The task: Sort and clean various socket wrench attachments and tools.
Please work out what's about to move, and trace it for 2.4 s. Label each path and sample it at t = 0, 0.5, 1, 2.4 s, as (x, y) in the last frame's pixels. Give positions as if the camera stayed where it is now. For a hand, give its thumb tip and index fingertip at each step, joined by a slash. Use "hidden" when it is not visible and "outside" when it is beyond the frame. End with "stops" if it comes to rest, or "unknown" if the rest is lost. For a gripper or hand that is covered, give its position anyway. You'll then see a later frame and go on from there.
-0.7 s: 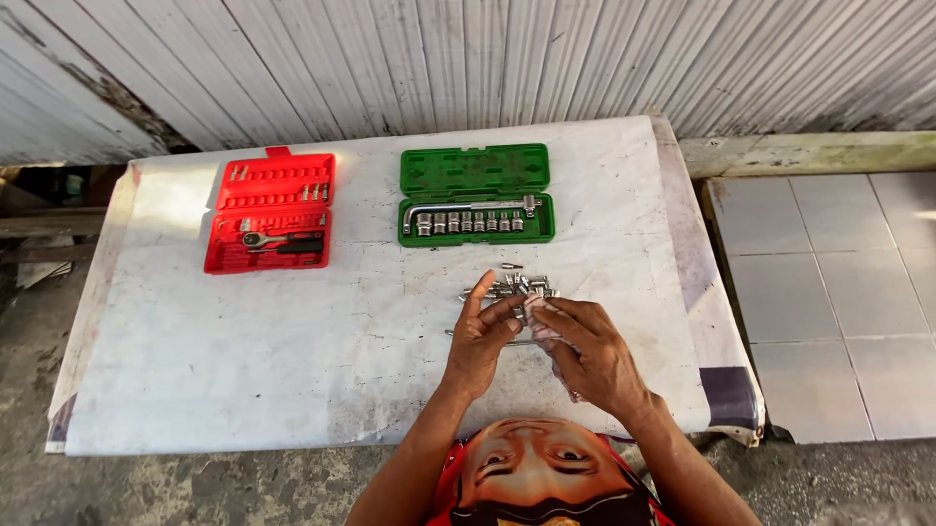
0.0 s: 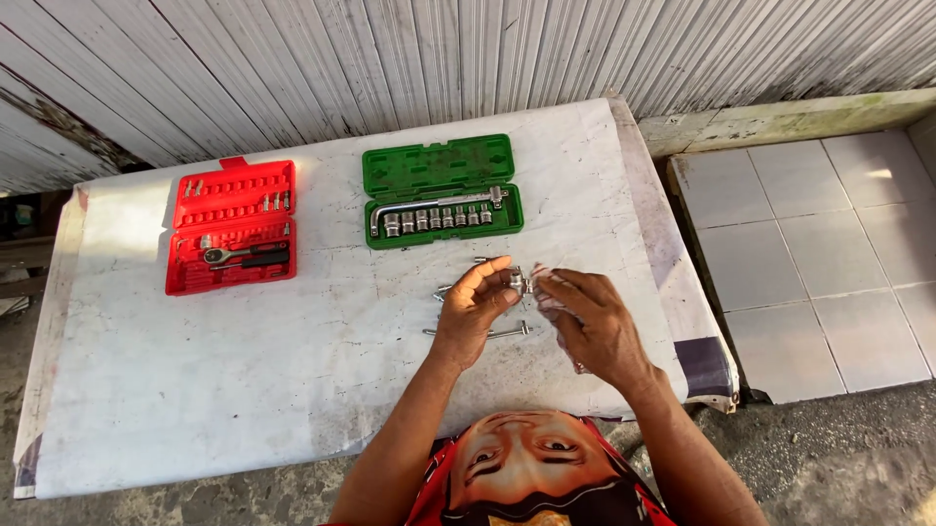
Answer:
pink and white cleaning rag: (550, 302) (568, 299) (548, 288) (494, 333)
left hand: (514, 294)/(510, 263) (519, 287)/(520, 265) (506, 306)/(489, 269) (471, 308)/(470, 285)
right hand: (552, 312)/(543, 278) (569, 306)/(561, 274) (558, 309)/(544, 280) (493, 351)/(485, 307)

